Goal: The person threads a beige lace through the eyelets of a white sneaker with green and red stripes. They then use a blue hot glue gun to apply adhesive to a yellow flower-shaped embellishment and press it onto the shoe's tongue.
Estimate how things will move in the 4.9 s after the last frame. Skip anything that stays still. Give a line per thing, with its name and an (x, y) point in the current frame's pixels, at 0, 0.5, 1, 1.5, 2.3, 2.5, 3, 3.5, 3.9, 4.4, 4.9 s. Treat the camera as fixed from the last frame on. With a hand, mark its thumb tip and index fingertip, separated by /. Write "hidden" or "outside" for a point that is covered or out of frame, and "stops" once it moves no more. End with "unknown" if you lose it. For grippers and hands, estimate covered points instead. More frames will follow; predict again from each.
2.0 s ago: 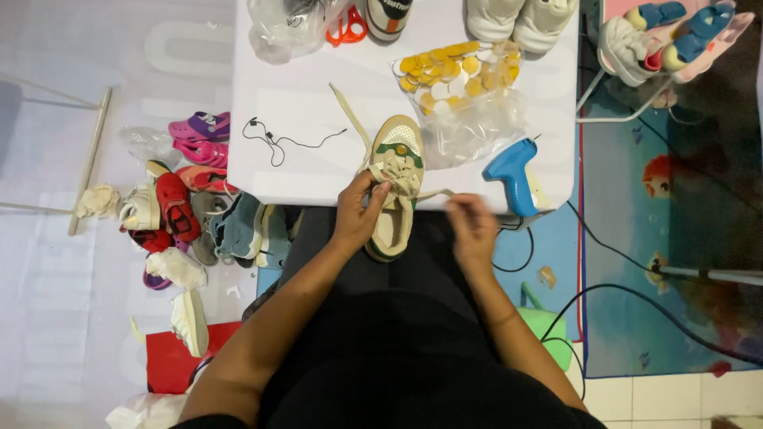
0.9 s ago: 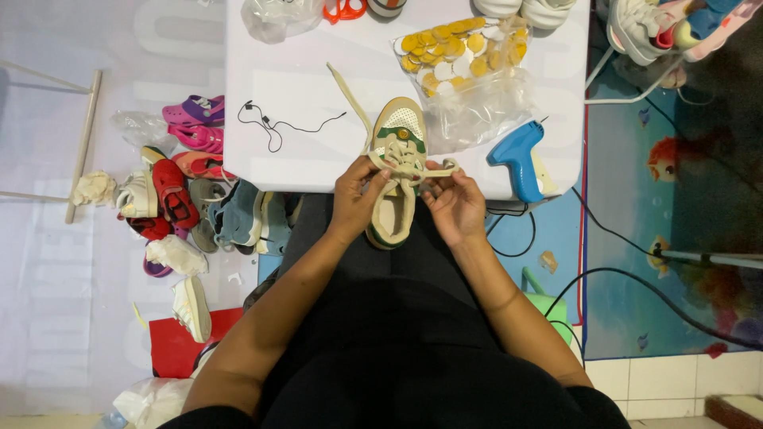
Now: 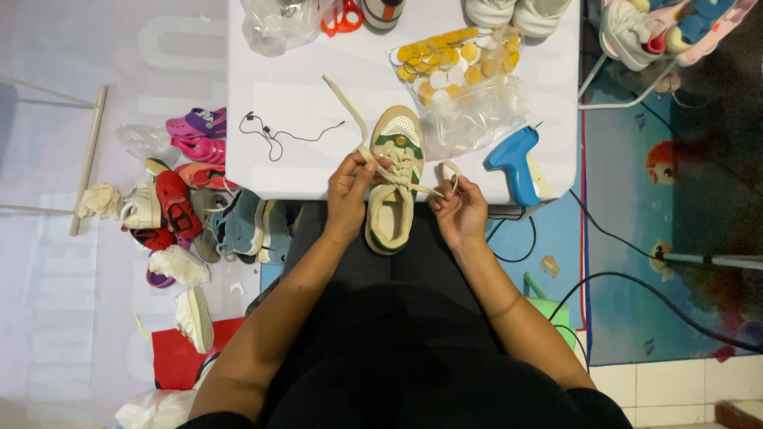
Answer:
left hand: (373, 160)/(381, 159) (404, 186)/(410, 163) (390, 195)/(399, 188) (392, 198)/(401, 201) (390, 197)/(395, 204) (394, 197)/(401, 192) (394, 198)/(397, 188) (392, 197)/(395, 186) (393, 197)/(400, 188) (380, 187)/(382, 185) (373, 181)/(366, 175)
right hand: (463, 178)/(455, 181) (440, 191)/(431, 177) (400, 208)/(409, 191) (400, 208)/(411, 188) (399, 206)/(404, 199) (400, 202)/(408, 200) (400, 201)/(404, 194) (401, 204)/(409, 202) (419, 195)/(416, 196) (434, 187)/(427, 187) (481, 170)/(474, 174)

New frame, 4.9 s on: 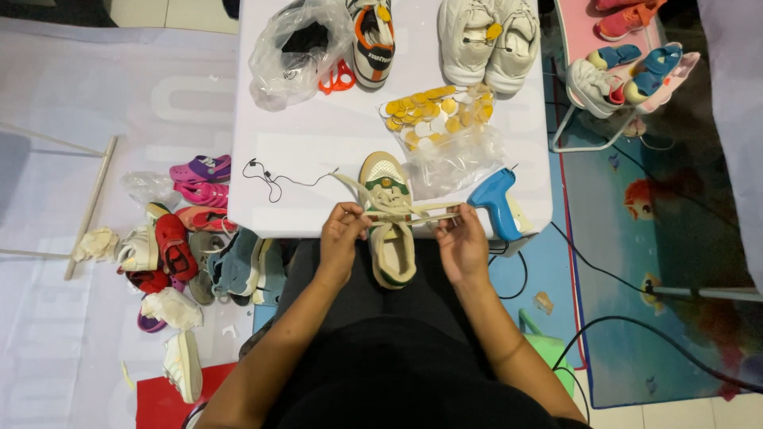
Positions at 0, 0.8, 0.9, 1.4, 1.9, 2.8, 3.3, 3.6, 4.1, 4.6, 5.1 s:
beige shoelace: (392, 212) (392, 209) (392, 209) (391, 221) (392, 223) (411, 243) (417, 254) (425, 262) (442, 265) (450, 205) (412, 233)
left hand: (366, 218)/(359, 213) (331, 199)/(345, 207) (309, 196)/(324, 201) (329, 218)/(316, 205) (381, 247)/(369, 228) (410, 264)/(407, 265) (426, 288)/(415, 280) (447, 319)/(437, 291) (398, 244)/(412, 231) (405, 243)/(409, 236) (412, 246)/(415, 241)
right hand: (463, 206)/(457, 211) (468, 207)/(469, 225) (493, 203)/(475, 224) (459, 224)/(444, 220) (426, 240)/(420, 233) (424, 254)/(425, 251) (429, 254)/(429, 225) (400, 265)/(398, 245) (462, 266)/(441, 281) (545, 213)/(518, 192) (412, 259)/(421, 223)

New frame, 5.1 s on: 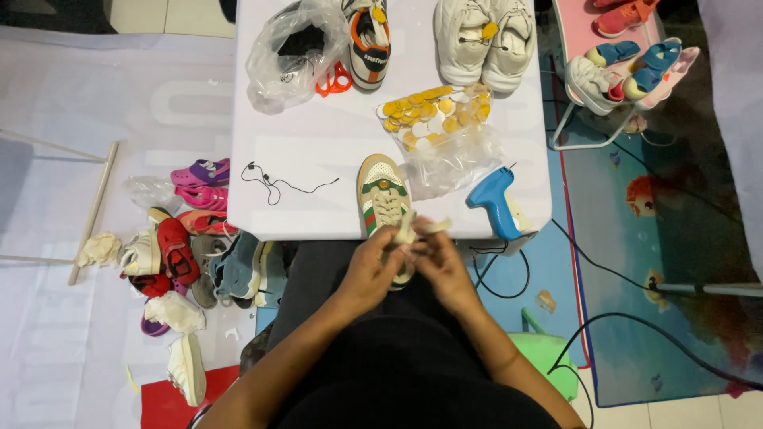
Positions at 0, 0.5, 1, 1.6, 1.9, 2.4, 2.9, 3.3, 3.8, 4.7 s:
beige shoelace: (408, 232) (420, 245) (423, 242) (441, 223) (415, 220) stops
clear plastic bag of black cords: (296, 55) (296, 55) (296, 55) (296, 55) (296, 55) (296, 55) (287, 80) (294, 121) stops
red-handled scissors: (334, 74) (334, 74) (334, 74) (334, 74) (334, 74) (334, 74) (334, 74) (334, 74) (334, 74) (352, 115)
left hand: (408, 245)/(410, 240) (435, 281)/(430, 267) (396, 258)/(413, 230) (399, 246)/(400, 244) (409, 246)/(404, 238) (294, 91)/(284, 87) (260, 117)/(260, 117) (318, 191)/(297, 163) (387, 114)/(362, 87) (377, 157)/(357, 155)
right hand: (409, 258)/(417, 222) (405, 257)/(398, 244) (416, 251)/(398, 254) (427, 238)/(431, 223) (387, 236)/(384, 228) (394, 222)/(384, 224) stops

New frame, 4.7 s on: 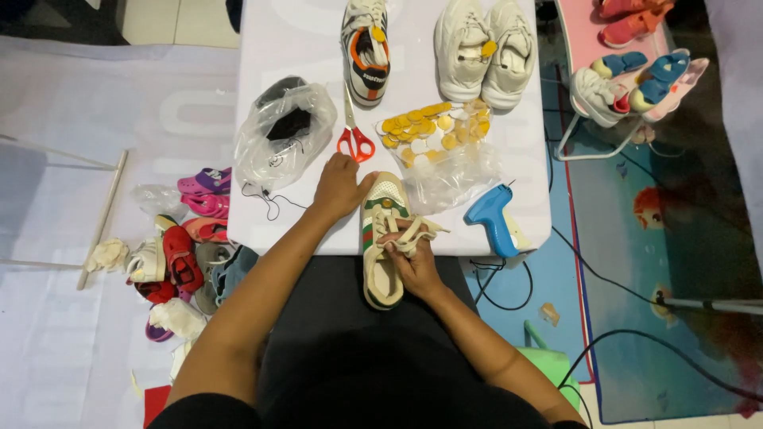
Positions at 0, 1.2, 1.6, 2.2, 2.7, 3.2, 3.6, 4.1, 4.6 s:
beige shoelace: (410, 235) (403, 240) (392, 233) (389, 229) (379, 231) (381, 232) (383, 234) (383, 237) (394, 238)
left hand: (376, 174)/(357, 170) (354, 239)/(352, 221) (392, 262)/(385, 253) (385, 239)/(390, 240) (381, 255)/(390, 234) (383, 253)/(397, 226) (397, 259)/(397, 256) (394, 260)/(398, 258) (396, 258)/(396, 241)
right hand: (389, 242)/(379, 240) (386, 246)/(377, 241) (381, 244)/(378, 243) (451, 228)/(469, 208) (391, 252)/(394, 248) (401, 243)/(396, 239) (403, 247)/(403, 237) (394, 255)/(392, 243) (399, 252)/(403, 249)

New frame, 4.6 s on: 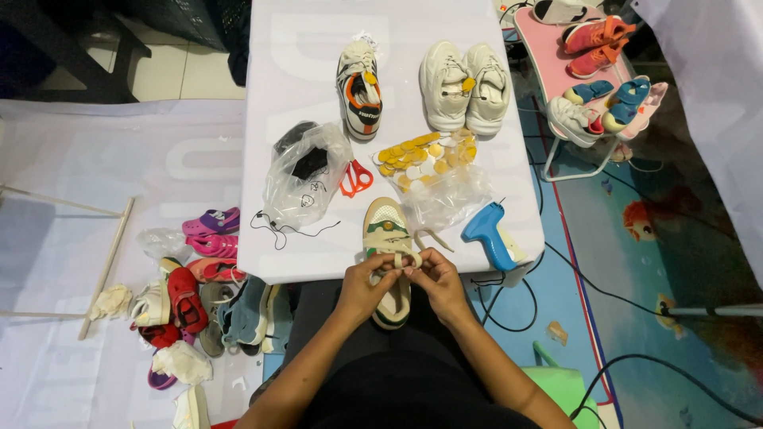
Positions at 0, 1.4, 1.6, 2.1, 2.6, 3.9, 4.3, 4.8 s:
left hand: (403, 273)/(401, 257) (397, 270)/(401, 268) (398, 273)/(403, 265) (390, 273)/(400, 259) (387, 268)/(395, 258) (374, 260)/(375, 253) (362, 255)/(362, 249) (371, 262)/(373, 255)
right hand: (404, 268)/(408, 265) (430, 265)/(440, 245) (401, 277)/(400, 255) (401, 272)/(396, 260) (400, 273)/(396, 264) (403, 274)/(397, 262) (424, 271)/(417, 261) (421, 272)/(417, 265)

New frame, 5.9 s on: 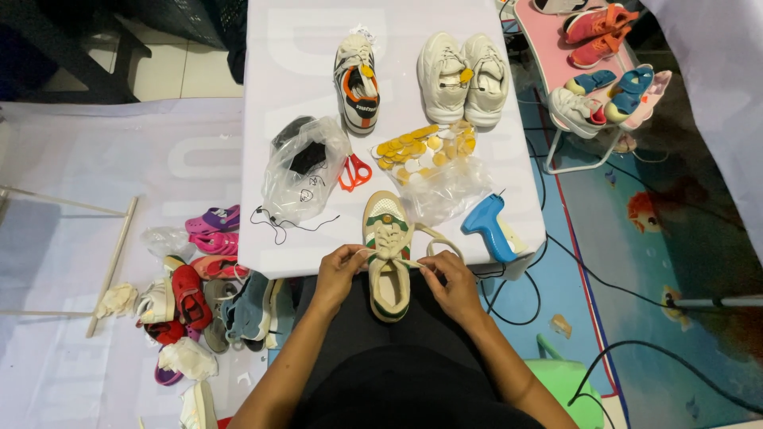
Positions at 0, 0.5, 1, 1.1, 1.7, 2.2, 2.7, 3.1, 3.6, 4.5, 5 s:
left hand: (367, 253)/(370, 249) (349, 243)/(354, 240) (362, 257)/(368, 254) (355, 254)/(362, 250) (327, 237)/(331, 236) (324, 251)/(324, 243) (368, 258)/(367, 245) (382, 256)/(374, 242) (355, 245)/(360, 243) (353, 250)/(360, 247) (377, 244)/(364, 230)
right hand: (422, 267)/(418, 261) (422, 267)/(417, 261) (422, 267)/(417, 261) (422, 267)/(417, 261) (433, 260)/(429, 257) (438, 265)/(440, 257) (423, 274)/(421, 272) (410, 282)/(409, 266) (411, 281)/(412, 275) (544, 233)/(529, 206) (432, 256)/(418, 251)

